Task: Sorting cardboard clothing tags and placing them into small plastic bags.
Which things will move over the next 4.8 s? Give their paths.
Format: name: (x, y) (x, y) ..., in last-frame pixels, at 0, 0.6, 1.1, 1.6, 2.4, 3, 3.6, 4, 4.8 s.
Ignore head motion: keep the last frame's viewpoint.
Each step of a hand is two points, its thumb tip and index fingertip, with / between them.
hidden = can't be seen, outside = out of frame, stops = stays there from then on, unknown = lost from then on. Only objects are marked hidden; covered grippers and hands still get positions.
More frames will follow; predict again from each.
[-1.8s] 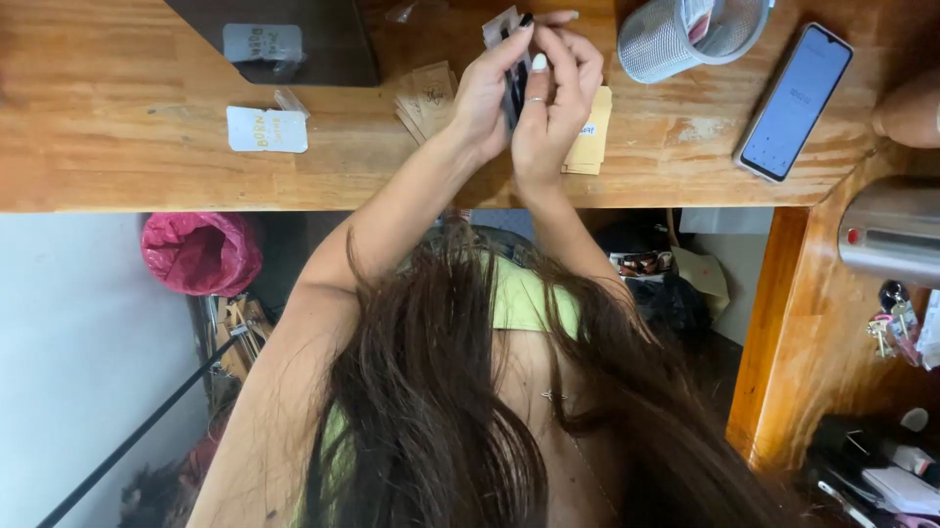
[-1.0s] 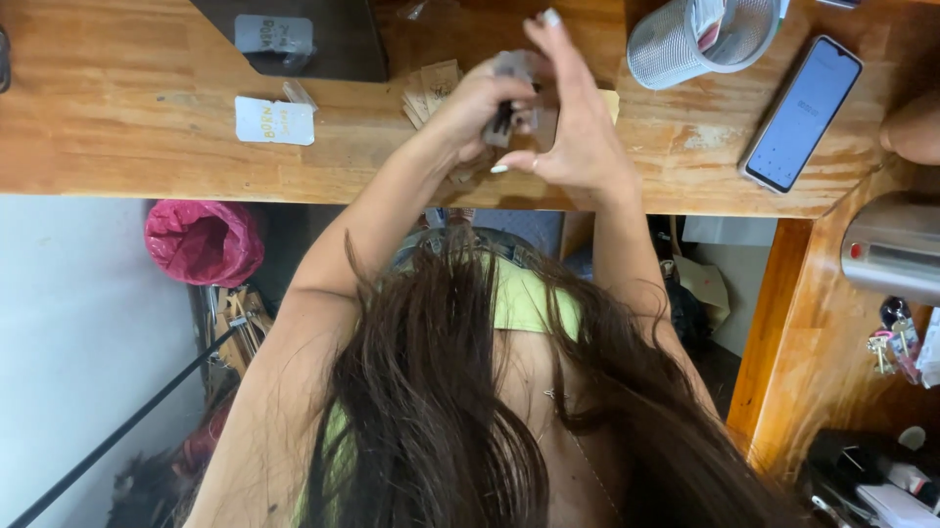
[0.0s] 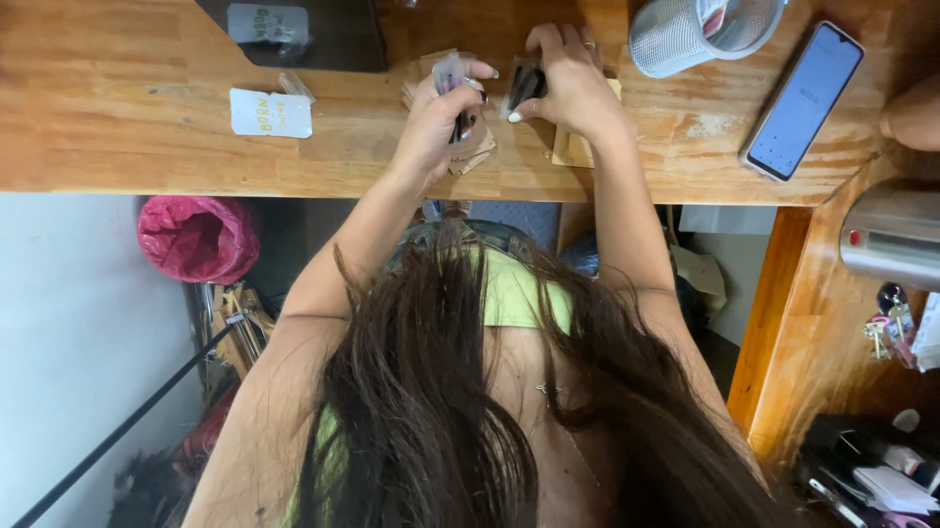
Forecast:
stack of clear letter packets: (454, 94) (465, 62) (494, 68) (439, 60) (502, 110) (506, 139) (510, 132) (514, 126) (524, 123)
clear packet with black letter: (523, 87) (531, 80) (535, 65) (523, 84) hidden hidden hidden hidden hidden
left hand: (477, 101)/(489, 77) (497, 73)/(500, 59) (523, 56)/(538, 52) (465, 52)/(463, 29) (522, 73)/(532, 89) (540, 118)/(544, 118) (534, 133)/(553, 121) (553, 149)/(522, 144) (563, 146)/(527, 142)
right hand: (521, 118)/(532, 54) (518, 111)/(536, 55) (560, 23)/outside (479, 201)/(513, 90) (520, 138)/(496, 120) (476, 163)/(496, 89) (494, 156)/(507, 89) (671, 60)/(674, 38) outside/(734, 29)

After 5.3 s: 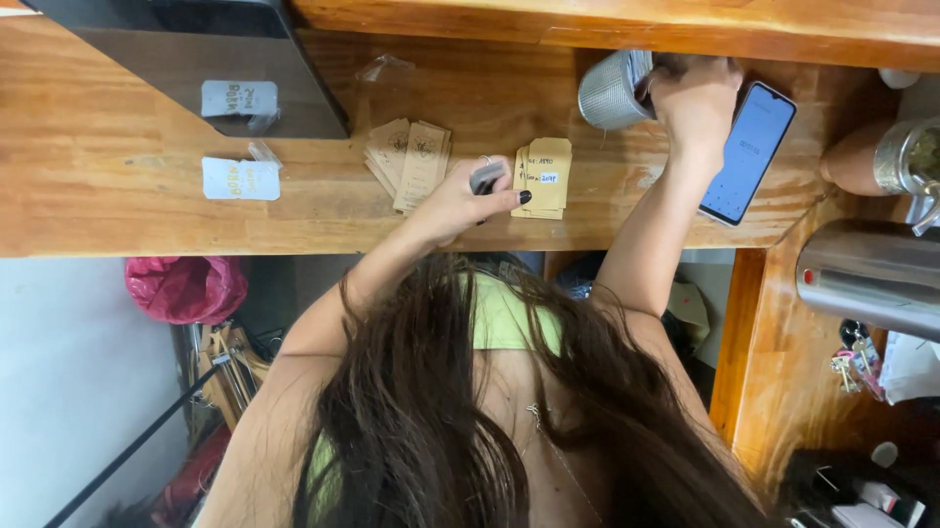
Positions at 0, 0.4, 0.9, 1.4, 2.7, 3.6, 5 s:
stack of clear letter packets: (486, 177) (483, 166) (486, 154) (474, 187) (487, 178) (471, 194) (460, 165)
left hand: (523, 197)/(488, 198) (511, 132)/(512, 148) (512, 135)/(530, 120) (490, 209)/(506, 180) (493, 197)/(514, 199) (475, 192)/(501, 190) (466, 175)/(476, 147)
right hand: (664, 72)/(653, 82) (730, 106)/(706, 125) (502, 223)/(509, 184) (460, 210)/(473, 142) (463, 190)/(483, 158) (478, 189)/(468, 163) (481, 167)/(500, 117)

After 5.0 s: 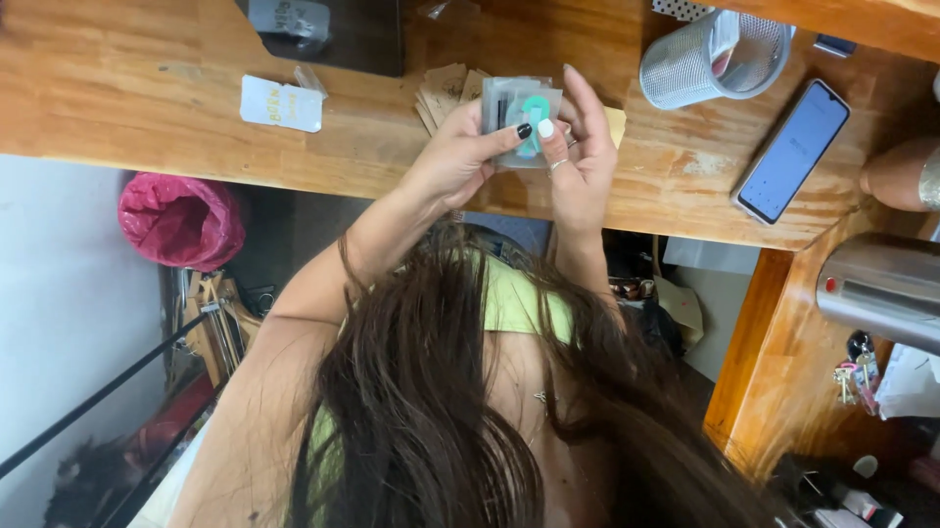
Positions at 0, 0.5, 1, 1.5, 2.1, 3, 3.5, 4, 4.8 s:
stack of clear letter packets: (519, 122) (508, 110) (461, 73) (482, 82) (457, 73) (470, 66) (484, 79) (489, 74) (475, 73)
packet with green question mark: hidden (532, 98) (480, 59) (518, 62) (578, 40) (550, 41) hidden hidden hidden
packet with blue question mark: hidden hidden hidden hidden hidden (497, 60) (561, 38) (556, 38) hidden
packet with light blue letter: hidden hidden hidden hidden hidden hidden (494, 84) (523, 75) (554, 50)
left hand: (523, 133)/(534, 106) (517, 125)/(512, 99) (480, 85)/(464, 60) (509, 92)/(488, 71) (477, 87)/(454, 66) (495, 76)/(484, 49) (495, 89)/(502, 68) (520, 88)/(505, 66) (512, 78)/(500, 58)
right hand: (543, 125)/(570, 75) (534, 111)/(546, 87) (551, 57)/(570, 43) (525, 79)/(534, 88) (593, 42)/(591, 41) (565, 64)/(590, 41) (570, 60)/(574, 56) (537, 99)/(547, 87) (528, 94)/(532, 87)

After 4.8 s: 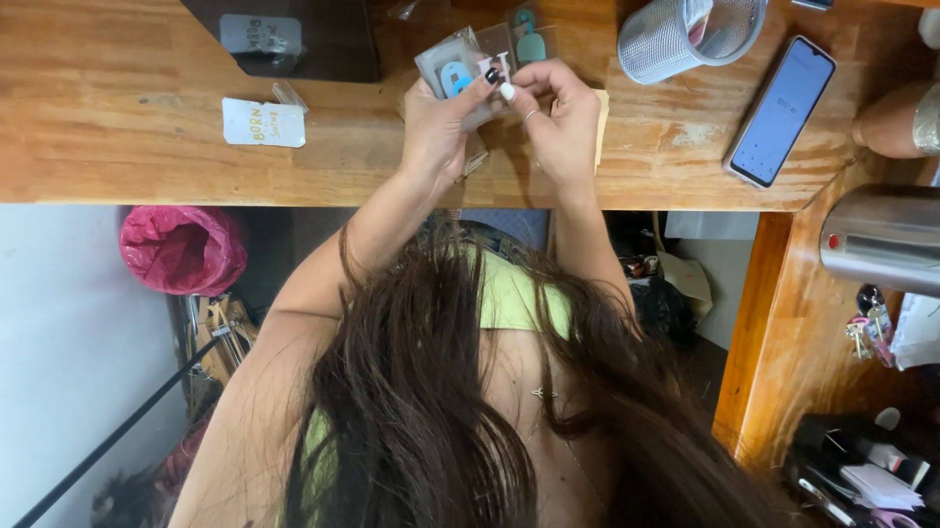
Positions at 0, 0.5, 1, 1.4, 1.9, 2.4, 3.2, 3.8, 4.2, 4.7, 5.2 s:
packet with bright blue letter: (457, 79) (470, 75) (530, 57) (520, 41) hidden hidden hidden hidden hidden hidden hidden
packet with light blue E: hidden hidden (487, 72) (471, 55) (530, 32) hidden hidden hidden hidden hidden hidden
packet with light blue O: hidden hidden (462, 83) (442, 74) (451, 81) (522, 38) hidden hidden hidden hidden hidden
packet with black K: hidden hidden hidden hidden hidden hidden (474, 73) (534, 28) (526, 37) hidden hidden
packet with black N: hidden hidden hidden hidden hidden hidden hidden hidden hidden (469, 73) (538, 28)
left hand: (492, 78)/(478, 59) (486, 85)/(479, 57) (490, 91)/(486, 70) (473, 77)/(455, 57) (453, 86)/(452, 67) (477, 70)/(476, 54) (483, 81)/(468, 53) (469, 76)/(470, 43) (501, 77)/(484, 62) (476, 78)/(472, 54) (468, 78)/(467, 52)
right hand: (509, 91)/(513, 84) (520, 65)/(522, 57) (536, 75)/(540, 72) (538, 47)/(556, 29) (545, 68)/(561, 46) (532, 60)/(533, 55) (549, 54)/(554, 47) (545, 51)/(554, 36) (514, 99)/(523, 76) (534, 64)/(548, 52) (553, 48)/(553, 38)

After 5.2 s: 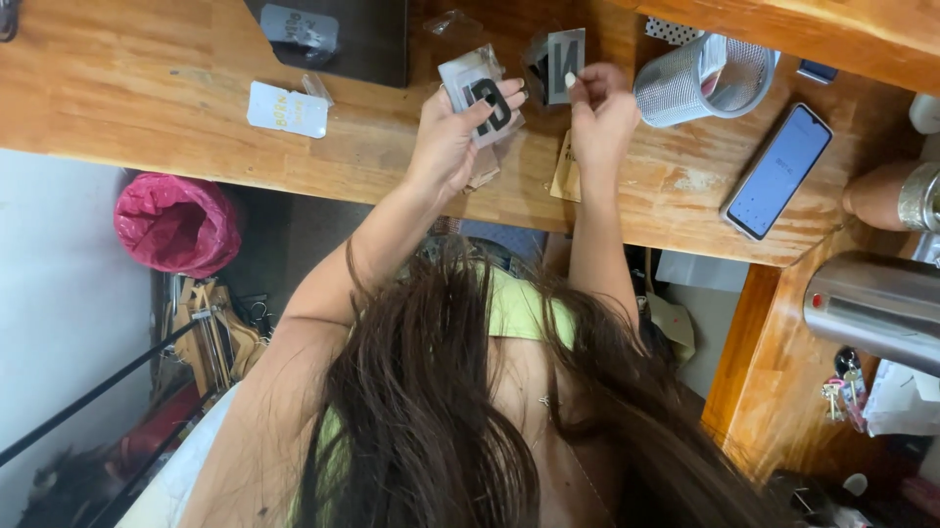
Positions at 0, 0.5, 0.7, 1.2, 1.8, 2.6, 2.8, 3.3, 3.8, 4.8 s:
stack of clear letter packets: (479, 94) (477, 87) (483, 84) (488, 87) (474, 84) (485, 86) (467, 79) (489, 92) (467, 78) (469, 79)
packet with black G: (491, 104) (511, 94) (536, 84) (554, 67) hidden hidden hidden hidden hidden hidden
packet with pink Y: hidden hidden hidden (484, 96) (476, 90) (527, 82) (560, 65) (556, 67) (556, 67) hidden
left hand: (493, 100)/(496, 77) (511, 96)/(498, 76) (516, 85)/(503, 75) (528, 99)/(512, 72) (507, 95)/(492, 69) (518, 83)/(511, 76) (490, 87)/(493, 63) (506, 97)/(519, 79) (501, 85)/(496, 72) (490, 90)/(492, 63)
right hand: (575, 84)/(577, 75) (527, 120)/(532, 103) (540, 112)/(549, 96) (542, 109)/(554, 97) (577, 86)/(573, 83) (531, 107)/(549, 90) (568, 91)/(573, 76) (520, 113)/(534, 114) (580, 77)/(596, 74) (577, 84)/(579, 73)

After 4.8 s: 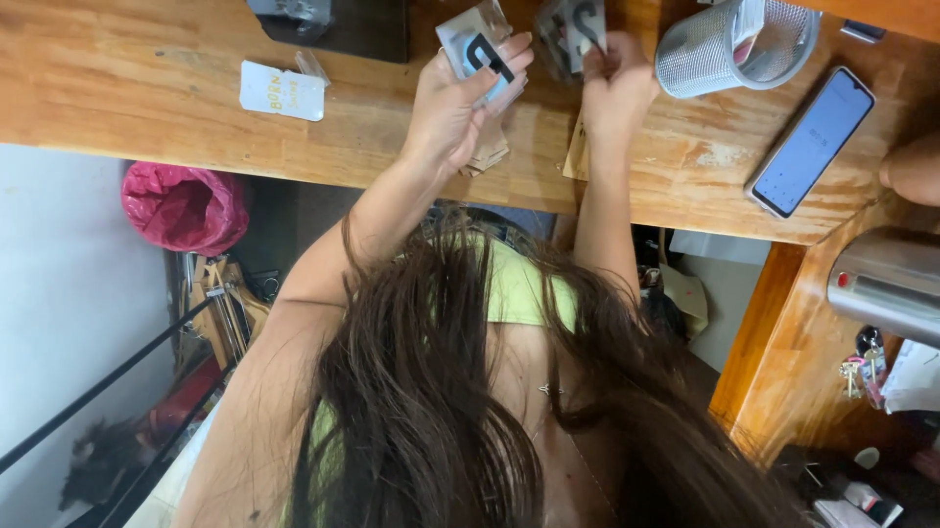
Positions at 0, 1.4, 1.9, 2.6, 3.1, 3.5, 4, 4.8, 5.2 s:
stack of clear letter packets: (477, 53) (485, 54) (485, 69) (515, 68) (568, 7) (565, 7) (577, 32) (535, 124) (555, 174)
packet with blue C: hidden (508, 57) (562, 36) hidden hidden hidden hidden hidden hidden
left hand: (500, 65)/(502, 33) (513, 56)/(510, 44) (503, 65)/(522, 47) (531, 69)/(551, 54) (548, 42)/(542, 20) (536, 47)/(533, 23) (544, 98)/(528, 38) (555, 118)/(587, 89) (559, 169)/(587, 155)
right hand: (594, 52)/(597, 40) (582, 42)/(640, 32) (573, 47)/(573, 46) (523, 87)/(531, 72) (568, 40)/outside (554, 37)/outside (578, 62)/(612, 15) (518, 185)/(632, 103) (525, 232)/(571, 91)

